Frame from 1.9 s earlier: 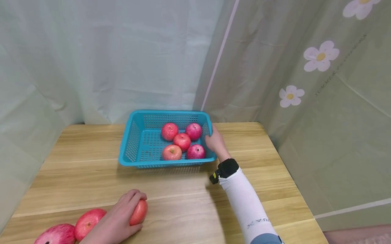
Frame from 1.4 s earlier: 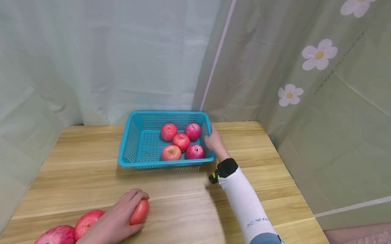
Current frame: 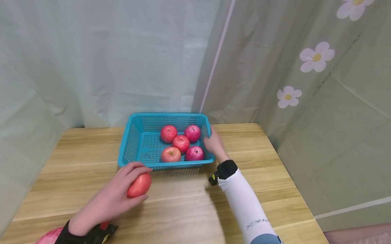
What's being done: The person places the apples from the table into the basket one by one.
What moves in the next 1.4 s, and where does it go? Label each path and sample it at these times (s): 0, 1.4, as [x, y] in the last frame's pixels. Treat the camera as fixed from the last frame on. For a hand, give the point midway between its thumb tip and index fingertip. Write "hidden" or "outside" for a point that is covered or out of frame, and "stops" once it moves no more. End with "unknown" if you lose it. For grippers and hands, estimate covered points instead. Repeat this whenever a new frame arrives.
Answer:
orange-red apple: [138, 184] [155, 142]
left hand: [143, 185] [155, 141]

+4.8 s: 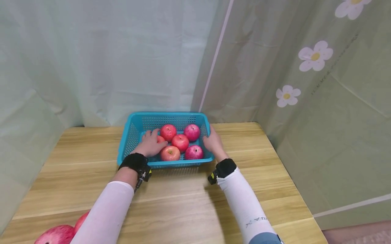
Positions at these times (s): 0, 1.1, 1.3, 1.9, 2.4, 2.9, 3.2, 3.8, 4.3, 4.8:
red apple: [82, 221] [82, 221] [82, 221] [82, 221] [82, 221] [82, 221] [82, 221] [98, 217] stops
left hand: [156, 136] [153, 142] [150, 152] [133, 182] [121, 206] [106, 225] [102, 228] [98, 231] stops

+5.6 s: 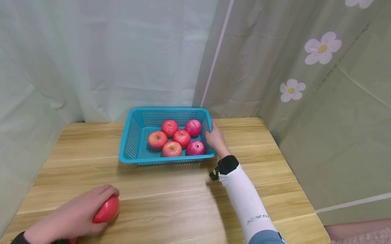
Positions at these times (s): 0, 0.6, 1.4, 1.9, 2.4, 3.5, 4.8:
red apple: [105, 209] [118, 178] [142, 149] [146, 145] [145, 147] [147, 150] [148, 151]
left hand: [107, 212] [120, 179] [141, 149] [144, 144] [144, 146] [146, 150] [150, 152]

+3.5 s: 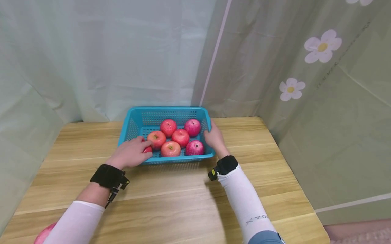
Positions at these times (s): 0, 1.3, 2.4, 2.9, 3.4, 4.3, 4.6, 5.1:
left hand: [144, 150] [148, 152] [145, 142] [144, 143] [130, 151] [73, 200] [63, 222] [58, 234]

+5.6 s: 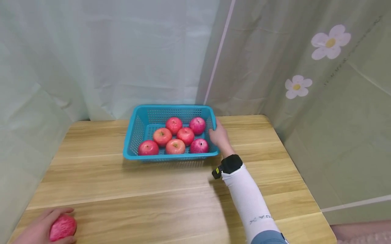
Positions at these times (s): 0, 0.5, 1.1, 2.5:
streaked pinkish-red apple: [62, 228] [65, 219] [92, 176] hidden
left hand: [68, 225] [71, 216] [98, 177] unknown

